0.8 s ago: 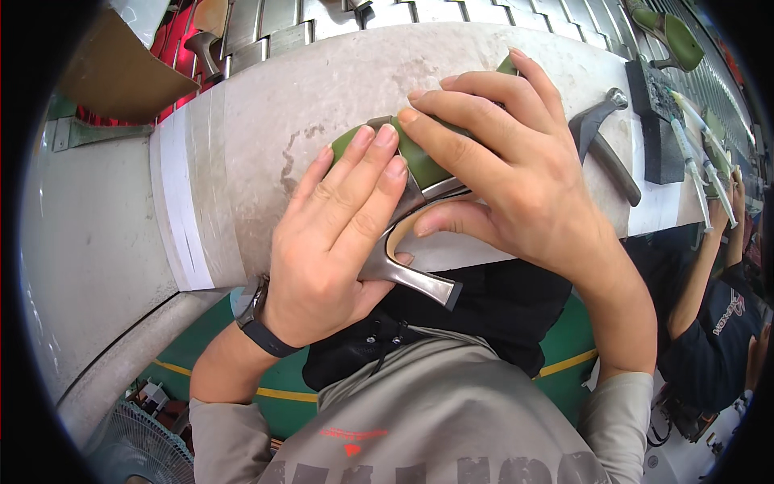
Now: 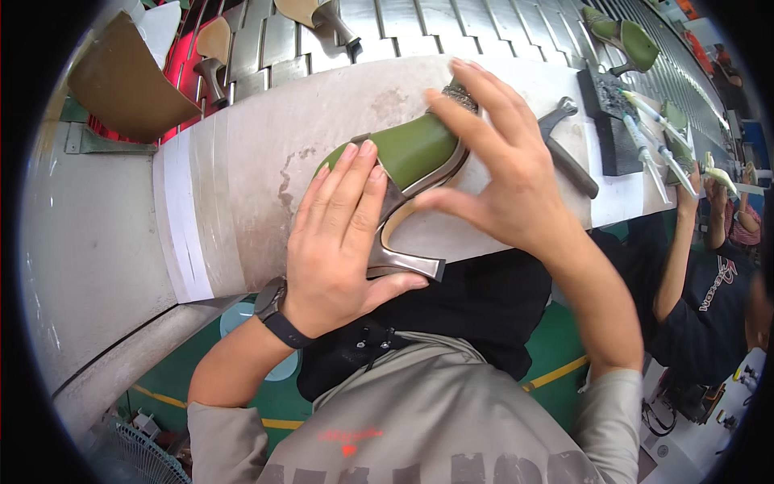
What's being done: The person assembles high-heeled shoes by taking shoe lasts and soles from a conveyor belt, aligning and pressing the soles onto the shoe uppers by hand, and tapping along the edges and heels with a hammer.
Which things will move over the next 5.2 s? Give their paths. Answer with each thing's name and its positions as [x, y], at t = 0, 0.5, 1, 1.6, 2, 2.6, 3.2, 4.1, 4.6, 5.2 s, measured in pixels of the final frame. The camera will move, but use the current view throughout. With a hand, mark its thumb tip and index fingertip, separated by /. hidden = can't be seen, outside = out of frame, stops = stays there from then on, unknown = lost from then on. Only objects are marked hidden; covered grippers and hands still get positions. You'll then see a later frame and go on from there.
green shoe last with metallic high-heeled shoe: [393, 175] [414, 165] [428, 155] [419, 158] [407, 167] [382, 185] [380, 183] [377, 166] [392, 207] [363, 254]
dark cobbler's hammer: [551, 136] [539, 148] [567, 119] [556, 136] [500, 240] [468, 278] [421, 309] [526, 90] [660, 367] [627, 375]
left hand: [404, 250]/[385, 163] [436, 138]/[433, 82] [431, 176]/[437, 78] [434, 160]/[431, 80] [423, 145]/[425, 87] [393, 146]/[393, 119] [394, 155]/[388, 133] [420, 177]/[386, 89] [493, 252]/[538, 115] [466, 320]/[497, 278]
right hand: [437, 179]/[442, 96] [548, 153]/[543, 113] [526, 118]/[508, 106] [510, 143]/[503, 118] [452, 234]/[473, 185] [416, 260]/[435, 217] [373, 290]/[374, 246] [489, 62]/[480, 68] [619, 377]/[653, 296] [549, 436]/[553, 331]

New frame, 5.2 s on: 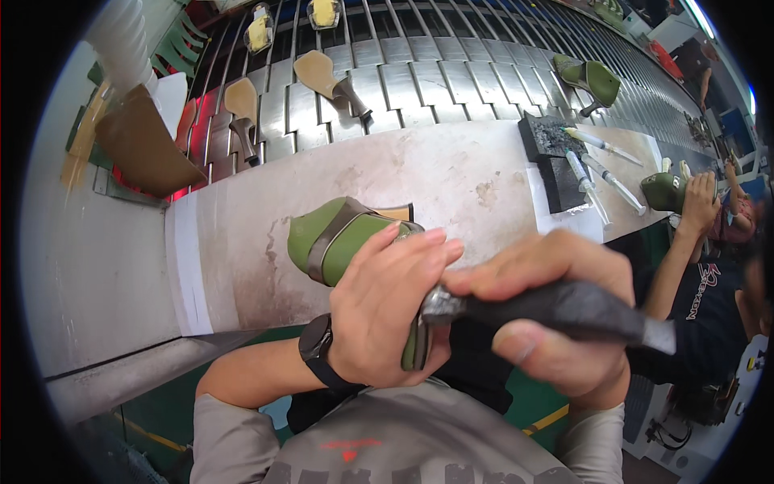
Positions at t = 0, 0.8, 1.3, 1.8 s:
green shoe last with metallic high-heeled shoe: [365, 254] [327, 235] [334, 234] [335, 236]
dark cobbler's hammer: [550, 309] [439, 259] [433, 360] [436, 260]
left hand: [441, 313]/[442, 253] [396, 302]/[356, 254] [369, 286]/[357, 254] [372, 298]/[360, 266]
right hand: [491, 350]/[487, 287] [410, 279]/[405, 242] [394, 358]/[391, 325] [410, 275]/[406, 247]

